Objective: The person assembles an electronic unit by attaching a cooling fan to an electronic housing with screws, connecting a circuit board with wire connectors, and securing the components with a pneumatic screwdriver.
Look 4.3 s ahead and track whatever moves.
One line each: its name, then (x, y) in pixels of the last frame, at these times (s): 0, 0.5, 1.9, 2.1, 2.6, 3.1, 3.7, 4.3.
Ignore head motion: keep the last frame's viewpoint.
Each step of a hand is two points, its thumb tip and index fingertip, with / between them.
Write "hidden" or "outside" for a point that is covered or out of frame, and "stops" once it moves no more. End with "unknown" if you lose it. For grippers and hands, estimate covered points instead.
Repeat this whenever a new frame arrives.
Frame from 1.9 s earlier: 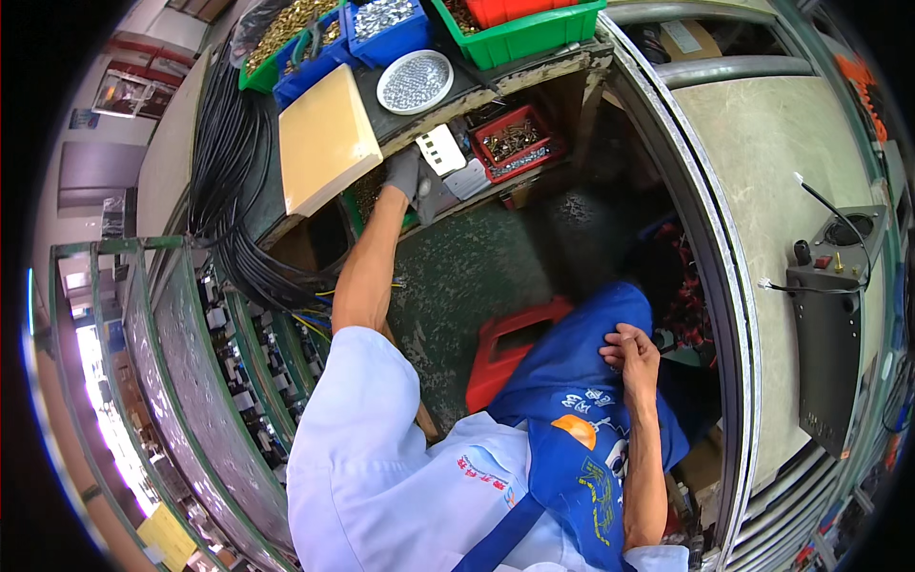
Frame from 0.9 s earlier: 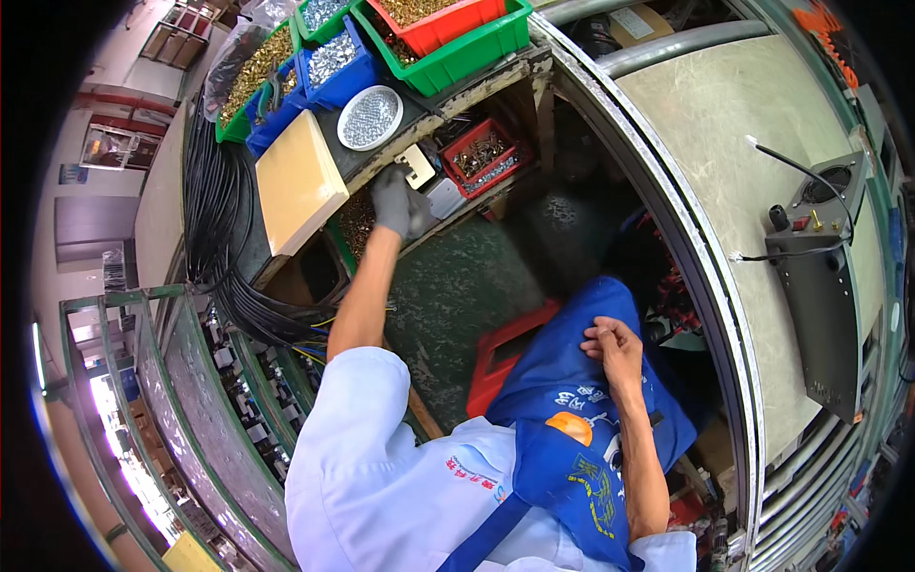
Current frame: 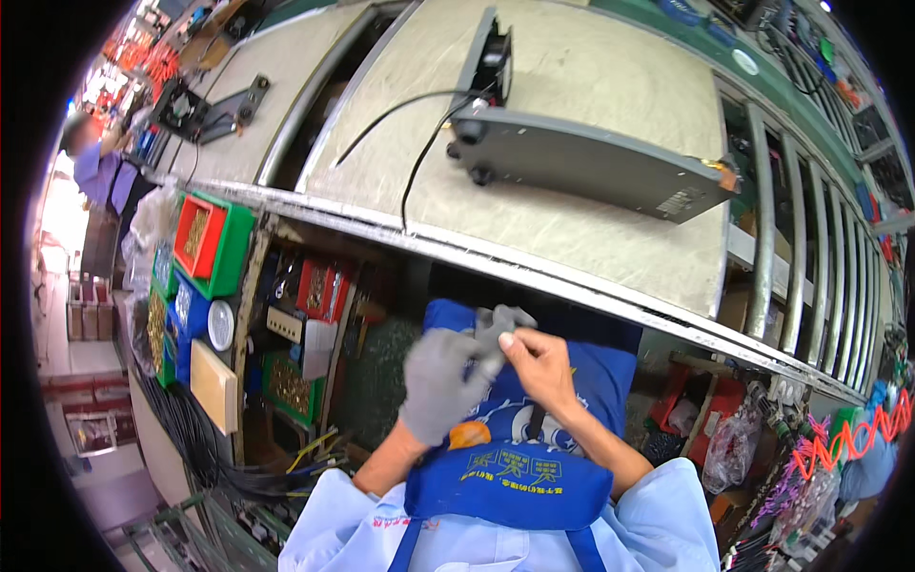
dark grey metal housing with fan: (579, 160) (579, 160) (579, 160) (579, 160) (579, 160) (579, 160) (579, 160) (556, 150)
left hand: (492, 357)/(480, 353) (550, 390)/(546, 385) (511, 364)/(499, 357) (537, 389)/(530, 380) (524, 412)/(517, 409) (532, 369)/(524, 352) (502, 367)/(499, 354) (211, 357)/(193, 380)
right hand: (504, 337)/(518, 360) (527, 371)/(523, 344) (490, 303)/(473, 296) (484, 302)/(447, 347) (461, 269)/(430, 275) (470, 356)/(472, 343) (448, 321)/(442, 312) (607, 155)/(620, 127)

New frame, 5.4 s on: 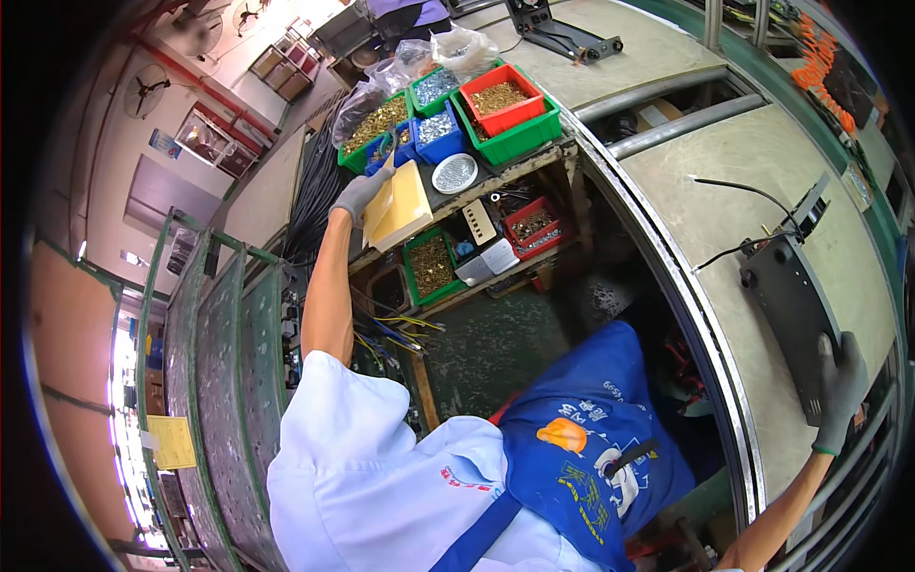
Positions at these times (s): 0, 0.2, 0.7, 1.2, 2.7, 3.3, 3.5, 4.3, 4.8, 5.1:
dark grey metal housing with fan: (795, 315) (797, 311) (783, 332) (783, 326) (783, 326) (792, 321) stops
thin yellow sheet: (383, 200) (378, 201) (563, 94) (848, 337) hidden hidden hidden hidden hidden hidden
silver pneumatic screwdriver: hidden hidden hidden hidden hidden hidden hidden outside (691, 517) (705, 460)
left hand: (394, 171)/(380, 192) (389, 171)/(381, 191) (516, 52)/(537, 46) (855, 309)/(855, 303) (526, 88)/(520, 87) (496, 83)/(487, 85) (478, 82)/(475, 81) (751, 382)/(754, 380) (749, 372)/(743, 375) (729, 342)/(723, 348)
right hand: (827, 339)/(839, 349) (828, 339)/(839, 348) (804, 345)/(821, 360) (807, 428)/(826, 423) (795, 390)/(816, 371) (773, 295)/(796, 297) (792, 385)/(825, 376) outside (643, 559)/(662, 545) (661, 497)/(678, 487)

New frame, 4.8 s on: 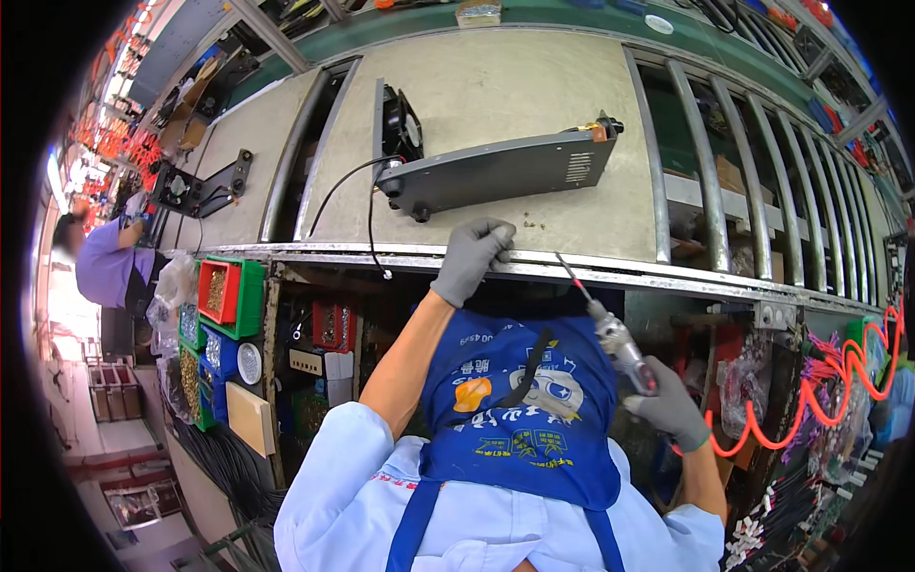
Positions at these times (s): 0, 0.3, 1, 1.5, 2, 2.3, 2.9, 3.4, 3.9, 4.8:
silver pneumatic screwdriver: (618, 343) (565, 310) (614, 304) (591, 302) (576, 330) (537, 342) (429, 331) (457, 294) (480, 292) (486, 298)
left hand: (510, 233)/(515, 237) (467, 243)/(475, 247) (192, 294)/(183, 292) (528, 236)/(527, 222) (509, 241)/(511, 233) (432, 273)/(443, 271) (316, 301)/(327, 296) (188, 276)/(185, 272) (177, 279)/(176, 282) (184, 230)/(180, 231)
right hand: (628, 404)/(630, 379) (571, 367)/(576, 345) (605, 347)/(609, 331) (581, 349)/(589, 335) (573, 373)/(579, 351) (548, 379)/(547, 354) (448, 369)/(437, 336) (461, 336)/(463, 303) (477, 335)/(487, 303) (482, 343)/(496, 302)

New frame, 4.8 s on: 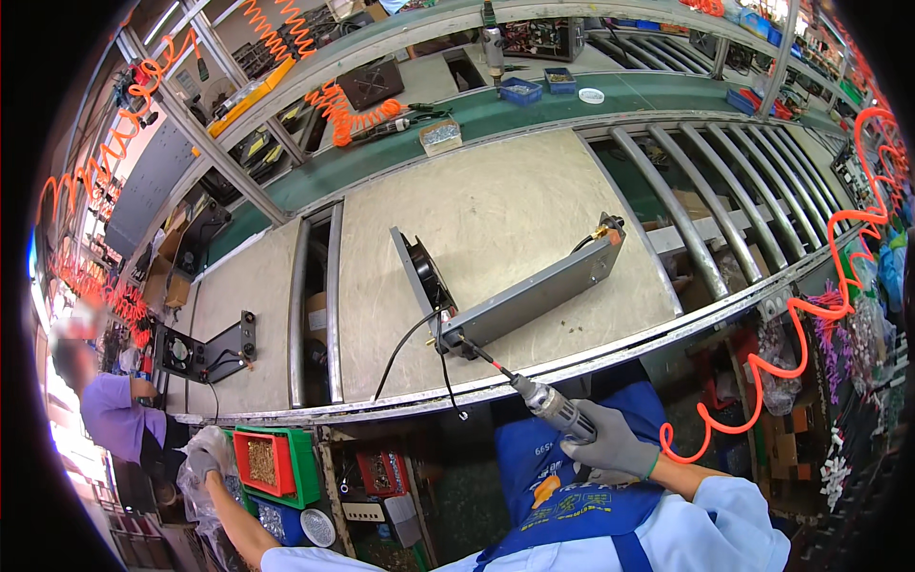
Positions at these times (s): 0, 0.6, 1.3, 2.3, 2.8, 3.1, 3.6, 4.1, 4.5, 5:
silver pneumatic screwdriver: (555, 409) (587, 388) (654, 374) (660, 367) (650, 373) (648, 377) (635, 372) (638, 369) (635, 366) (632, 361)
left hand: (199, 399)/(194, 400) (177, 422)/(174, 417) (530, 346)/(527, 339) (176, 459)/(172, 455) (540, 344)/(540, 331) (532, 337)/(531, 331) (549, 316)/(550, 305) (566, 293)/(561, 292) (564, 289)/(563, 284) (564, 288)/(562, 284)
right hand: (565, 447)/(564, 409) (593, 429)/(595, 395) (649, 416)/(653, 392) (654, 402)/(655, 381) (647, 418)/(649, 395) (644, 422)/(647, 398) (637, 414)/(640, 389) (642, 415)/(644, 392) (639, 413)/(640, 387) (637, 408)/(638, 379)

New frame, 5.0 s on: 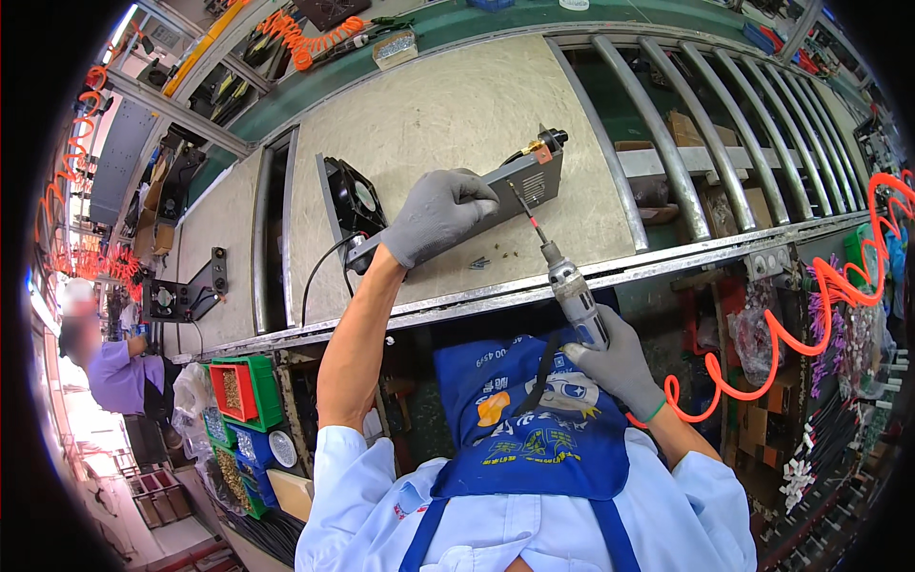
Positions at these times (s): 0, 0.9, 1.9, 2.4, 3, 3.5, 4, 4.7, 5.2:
dark grey metal housing with fan: (455, 214) (456, 214) (463, 219) (453, 220) (453, 220) (453, 220) (453, 220) (476, 194) (485, 193)
silver pneumatic screwdriver: (573, 296) (576, 287) (576, 287) (598, 313) (571, 327) (545, 337) (519, 339) (520, 323) (517, 318)
left hand: (486, 208)/(489, 203) (491, 158)/(497, 165) (516, 168)/(516, 169) (519, 252)/(518, 246) (489, 243)/(503, 260) (442, 249)/(458, 253) (443, 277)/(451, 281) (414, 217)/(425, 198) (421, 212)/(431, 197)
right hand: (572, 351)/(580, 318) (577, 348)/(584, 318) (575, 336)/(583, 329) (594, 362)/(601, 347) (575, 375)/(580, 358) (556, 381)/(561, 362) (530, 389)/(533, 364) (528, 380)/(533, 353) (525, 374)/(531, 347)

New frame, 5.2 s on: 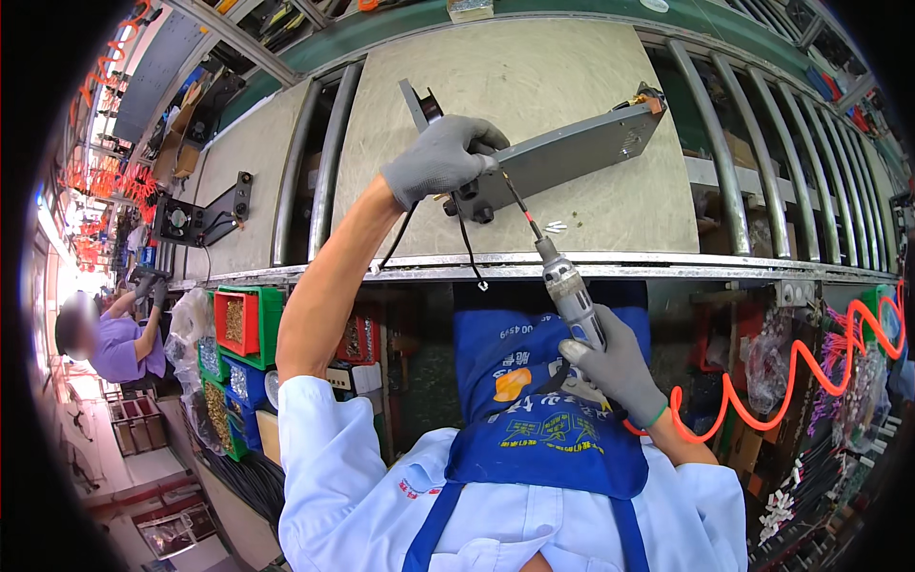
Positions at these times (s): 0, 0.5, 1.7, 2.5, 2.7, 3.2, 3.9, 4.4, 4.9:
dark grey metal housing with fan: (553, 159) (557, 160) (559, 160) (551, 160) (549, 160) (546, 159) (527, 162) stops
silver pneumatic screwdriver: (566, 290) (568, 287) (570, 284) (562, 282) (561, 282) (550, 281) (628, 303) (606, 310) (574, 332)
left hand: (490, 162)/(499, 151) (494, 164)/(503, 151) (544, 253)/(539, 243) (499, 148)/(486, 161) (496, 154)/(480, 166) (491, 155)/(473, 166) (565, 227)/(563, 222) (542, 209)/(550, 213) (498, 233)/(508, 242)
right hand: (565, 349)/(573, 322) (566, 344)/(574, 316) (569, 343)/(571, 322) (560, 340)/(565, 322) (560, 340)/(564, 324) (550, 337)/(554, 327) (619, 346)/(623, 339) (606, 355)/(611, 342) (579, 380)/(584, 353)

